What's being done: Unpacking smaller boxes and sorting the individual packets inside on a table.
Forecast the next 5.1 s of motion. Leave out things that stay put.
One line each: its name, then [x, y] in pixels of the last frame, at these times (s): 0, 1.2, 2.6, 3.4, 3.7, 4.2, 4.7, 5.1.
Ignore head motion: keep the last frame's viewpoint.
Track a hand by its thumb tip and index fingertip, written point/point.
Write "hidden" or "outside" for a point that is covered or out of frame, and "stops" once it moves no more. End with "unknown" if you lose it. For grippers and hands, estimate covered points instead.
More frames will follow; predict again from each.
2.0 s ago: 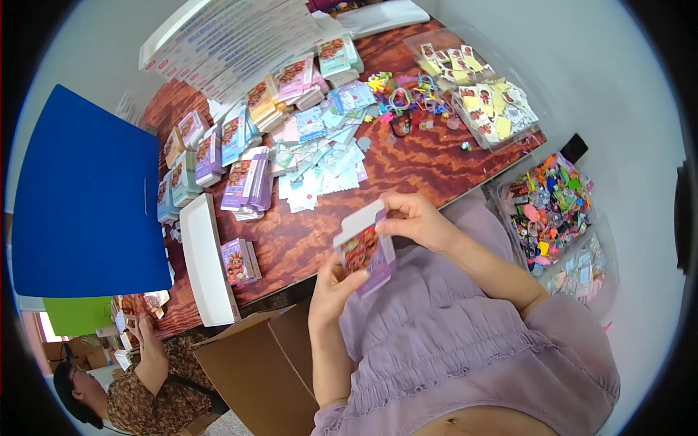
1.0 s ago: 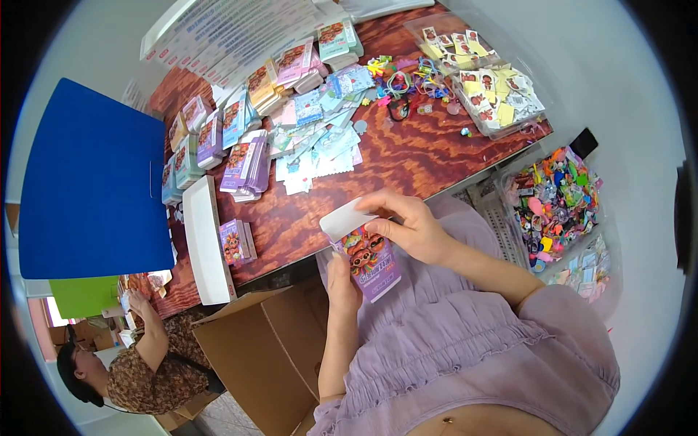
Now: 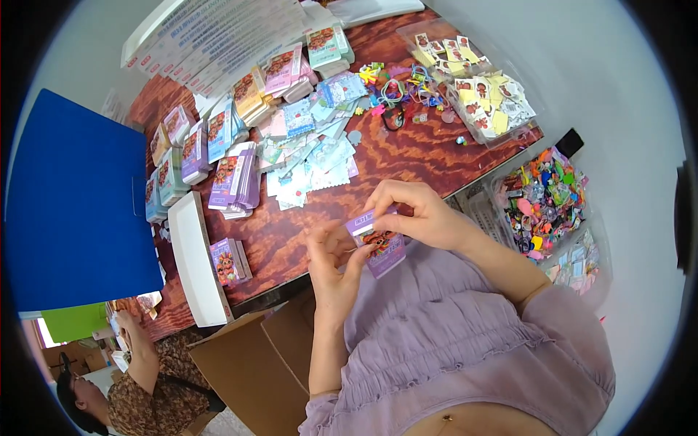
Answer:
purple cartoon box: [377, 242] [297, 239] [324, 222] [315, 223] [332, 218] [317, 217] [332, 214] [339, 207]
light blue packet: [341, 89] [341, 89] [349, 206] hidden hidden hidden hidden hidden
left hand: [363, 246]/[330, 220] [333, 245]/[283, 218] [332, 238]/[301, 207] [338, 234]/[295, 209] [351, 230]/[309, 198] [344, 233]/[311, 208] [349, 230]/[313, 204] [357, 214]/[316, 190]
right hand: [378, 227]/[373, 217] [336, 141]/[337, 135] [352, 205]/[340, 197] [328, 185]/[316, 165] [339, 192]/[337, 186] [400, 84]/[405, 85] [384, 109]/[385, 104] [340, 183]/[344, 178]

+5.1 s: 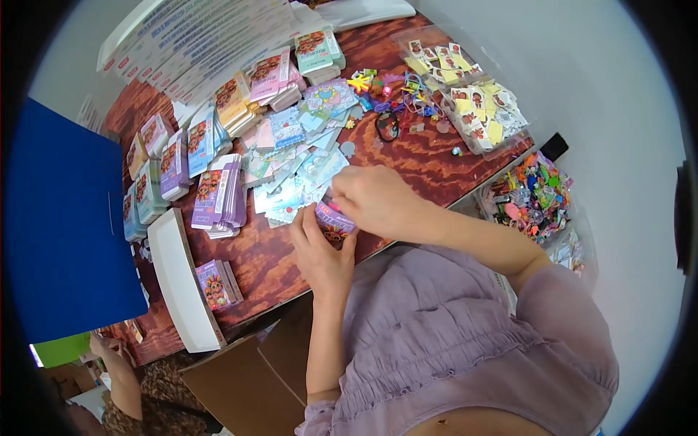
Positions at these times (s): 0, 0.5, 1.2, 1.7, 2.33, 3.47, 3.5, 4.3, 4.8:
purple cartoon box: [335, 222] [335, 229] [362, 209] [376, 206] [373, 209] [388, 195] [391, 194] [350, 219] [370, 220]
white cartoon sticker: hidden hidden hidden hidden [494, 116] [481, 108] [470, 114] [354, 198] hidden
left hand: [352, 229]/[310, 205] [362, 228]/[312, 210] [382, 228]/[346, 192] [395, 232]/[362, 190] [387, 229]/[362, 191] [396, 219]/[364, 185] [398, 216]/[364, 183] [371, 221]/[326, 200] [370, 240]/[330, 209]
right hand: [337, 198]/[341, 193] [310, 196]/[304, 193] [414, 175]/[417, 174] [469, 100]/[474, 98] [496, 123]/[499, 118] [487, 102]/[488, 106] [477, 112]/[479, 115] [365, 212]/[345, 185] [378, 203]/[380, 174]

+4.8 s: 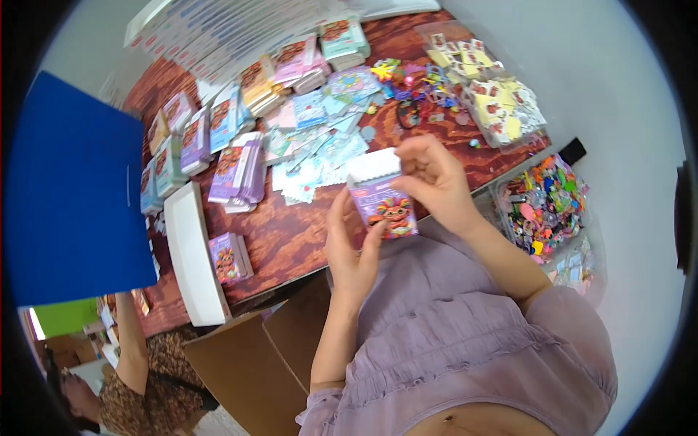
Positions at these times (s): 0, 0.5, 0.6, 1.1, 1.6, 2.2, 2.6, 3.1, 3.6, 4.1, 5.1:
purple cartoon box: [384, 201] [394, 222] [391, 223] [395, 235] [370, 226] [217, 258] stops
purple cartoon box: [228, 170] [228, 170] [228, 170] [228, 170] [228, 170] [228, 170] [233, 167] [348, 201] [364, 243] [370, 238] [387, 246]
left hand: [383, 222]/[346, 188] [386, 235]/[368, 200] [381, 235]/[353, 200] [384, 243]/[353, 202] [383, 243]/[353, 203] [254, 188]/[208, 172] [253, 182]/[211, 169] [368, 235]/[311, 196] [373, 249]/[368, 226] [329, 235]/[349, 215] [373, 255]/[347, 217]
right hand: [394, 185]/[397, 157] [406, 201]/[393, 186] [402, 209]/[395, 202] [398, 208]/[398, 204] [382, 213]/[374, 207] [368, 209]/[363, 211] [373, 211]/[366, 210] [362, 188]/[356, 175] [367, 223]/[360, 217] [370, 220]/[357, 207] [375, 217]/[380, 214]

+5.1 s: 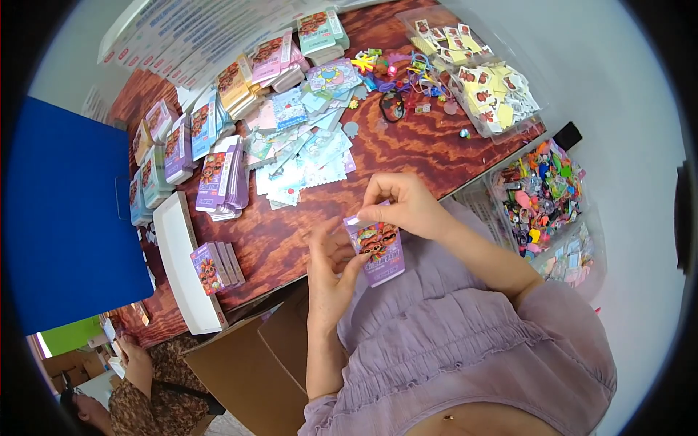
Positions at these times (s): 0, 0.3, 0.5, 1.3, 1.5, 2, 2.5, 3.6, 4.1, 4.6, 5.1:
purple cartoon box: [376, 246] [370, 250] [372, 252] [325, 225] [315, 219] [324, 217] [329, 212] [343, 210] [346, 209] stops
lilac patterned packet: [333, 76] [333, 76] [333, 76] [323, 78] [322, 92] [336, 198] hidden hidden hidden hidden hidden
left hand: [363, 255]/[333, 218] [354, 252]/[319, 214] [360, 255]/[344, 218] [344, 243]/[306, 208] [339, 240]/[297, 205] [336, 237]/[303, 196] [336, 227]/[302, 190] [354, 232]/[315, 197] [359, 231]/[321, 197] stops
right hand: [362, 217]/[367, 214] [374, 226]/[368, 220] [378, 230]/[369, 226] [339, 86]/[336, 67] [341, 106]/[327, 73] [354, 190]/[325, 181] [331, 201]/[330, 186] [409, 133]/[399, 127] [415, 134]/[407, 130] [418, 136]/[403, 128] [421, 128]/[418, 122]

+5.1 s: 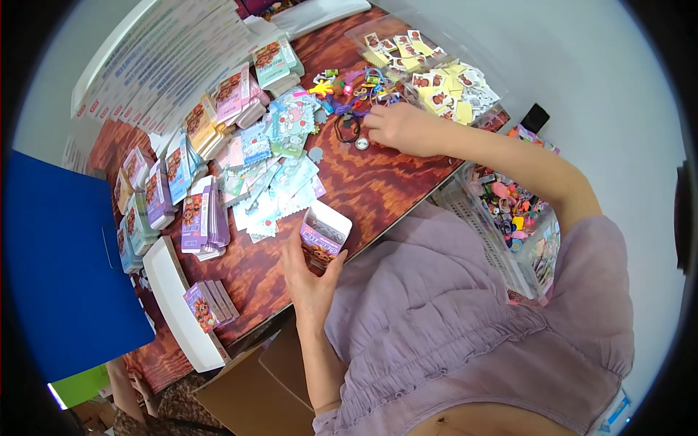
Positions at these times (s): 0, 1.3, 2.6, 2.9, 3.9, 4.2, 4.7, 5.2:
purple cartoon box: [323, 234] [329, 245] [335, 235] [334, 226] [338, 210] stops
left hand: [342, 254]/[301, 226] [345, 257]/[312, 231] [341, 255]/[304, 225] [347, 242]/[315, 216] [356, 229]/[320, 200] stops
right hand: [385, 141]/[381, 136] [355, 253]/[354, 242] [362, 151]/[369, 146] [336, 210]/[335, 197] [451, 76]/[444, 74] [469, 84]/[462, 75] [469, 77]/[474, 89] [476, 89]/[474, 87]

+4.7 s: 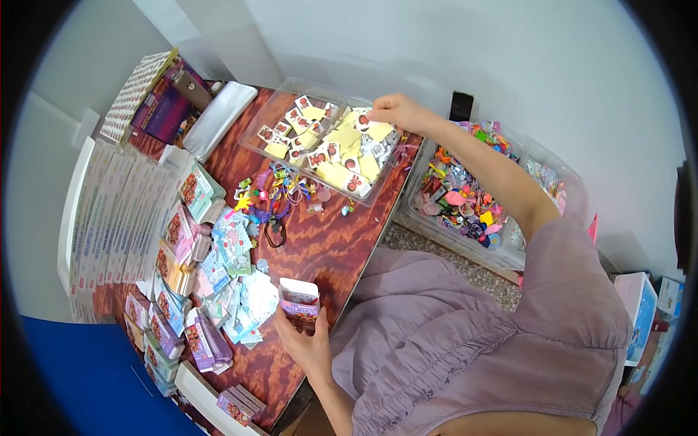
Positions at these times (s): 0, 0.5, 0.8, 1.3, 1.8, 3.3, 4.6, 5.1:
purple cartoon box: [299, 302] [299, 301] [300, 302] [300, 300] [304, 301] [287, 328] [337, 331] [316, 334]
white cartoon sticker: hidden hidden hidden [378, 131] [367, 146] hidden hidden hidden
left hand: [320, 312]/[282, 302] [322, 311]/[282, 301] [321, 312]/[282, 302] [320, 313]/[282, 301] [325, 310]/[287, 301] [317, 322]/[273, 329] [336, 338]/[296, 321] [344, 341]/[288, 329]
right hand: [367, 117]/[377, 125] [376, 128]/[374, 126] [378, 149]/[380, 141] [381, 135]/[373, 131] [365, 151]/[358, 147] [303, 332]/[289, 324] [332, 313]/[326, 311] [320, 318]/[310, 314]

